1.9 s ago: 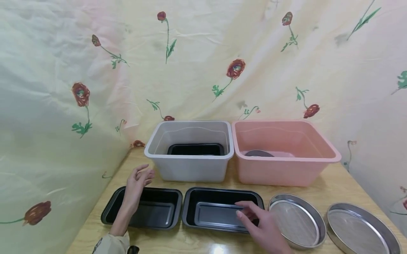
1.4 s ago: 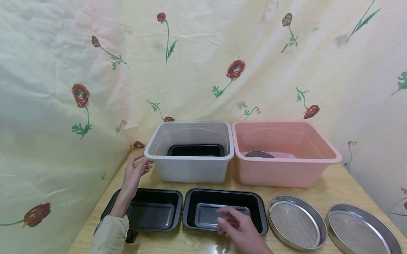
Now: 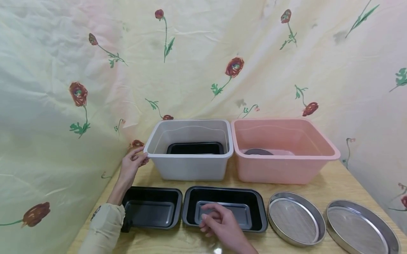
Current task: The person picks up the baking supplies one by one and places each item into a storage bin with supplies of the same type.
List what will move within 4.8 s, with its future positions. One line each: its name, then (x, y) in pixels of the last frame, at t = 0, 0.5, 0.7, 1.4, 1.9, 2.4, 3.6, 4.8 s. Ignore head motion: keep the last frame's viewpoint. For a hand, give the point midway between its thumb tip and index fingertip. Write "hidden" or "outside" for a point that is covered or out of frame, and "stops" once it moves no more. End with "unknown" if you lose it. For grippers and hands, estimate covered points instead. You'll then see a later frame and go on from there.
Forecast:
right hand: (207, 212) (200, 216) (199, 218) (193, 219) (187, 221) (185, 223) (183, 217) (182, 210)

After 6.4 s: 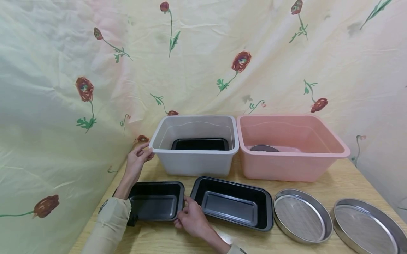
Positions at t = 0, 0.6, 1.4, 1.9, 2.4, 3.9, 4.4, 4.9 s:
black rectangular loaf pan: (148, 201) (149, 202) (155, 196) (157, 193) (161, 190) (175, 190) (181, 188) (184, 187)
right hand: (188, 204) (187, 201) (194, 196) (197, 194) (200, 192) (218, 190) (225, 189) (231, 188)

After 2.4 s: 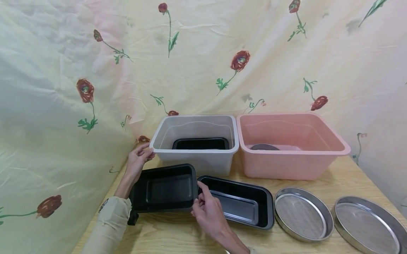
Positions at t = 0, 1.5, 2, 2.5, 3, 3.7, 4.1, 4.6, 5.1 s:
black rectangular loaf pan: (162, 189) (175, 189) (181, 187) (184, 186) (188, 182) (198, 170) (203, 165) (205, 158) (205, 150)
right hand: (201, 191) (218, 189) (225, 188) (231, 187) (238, 185) (250, 175) (253, 169) (255, 163) (256, 155)

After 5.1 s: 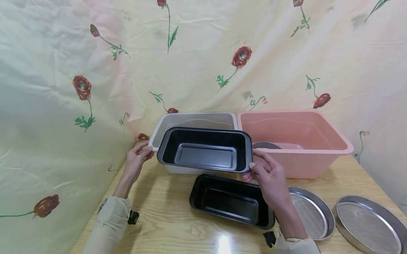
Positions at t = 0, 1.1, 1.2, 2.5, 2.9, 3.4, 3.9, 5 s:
black rectangular loaf pan: (205, 150) (204, 137) (204, 137) (203, 129) (201, 129) (198, 129) (195, 133) (200, 142)
right hand: (257, 155) (252, 142) (251, 141) (244, 132) (241, 130) (235, 129) (228, 125) (246, 138)

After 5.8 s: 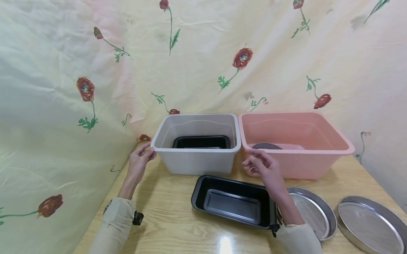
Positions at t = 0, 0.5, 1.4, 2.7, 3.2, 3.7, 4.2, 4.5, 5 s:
right hand: (254, 154) (261, 158) (273, 176) (290, 195) (289, 205) (290, 211) (286, 219) (284, 217) (283, 215)

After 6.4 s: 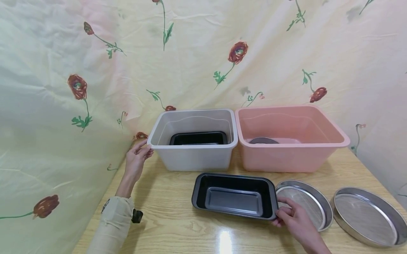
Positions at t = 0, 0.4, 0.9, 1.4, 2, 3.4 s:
black rectangular loaf pan: (235, 196) (235, 196) (237, 193) (238, 189) (238, 186) (233, 176)
right hand: (283, 206) (284, 204) (285, 201) (286, 198) (288, 196) (286, 184)

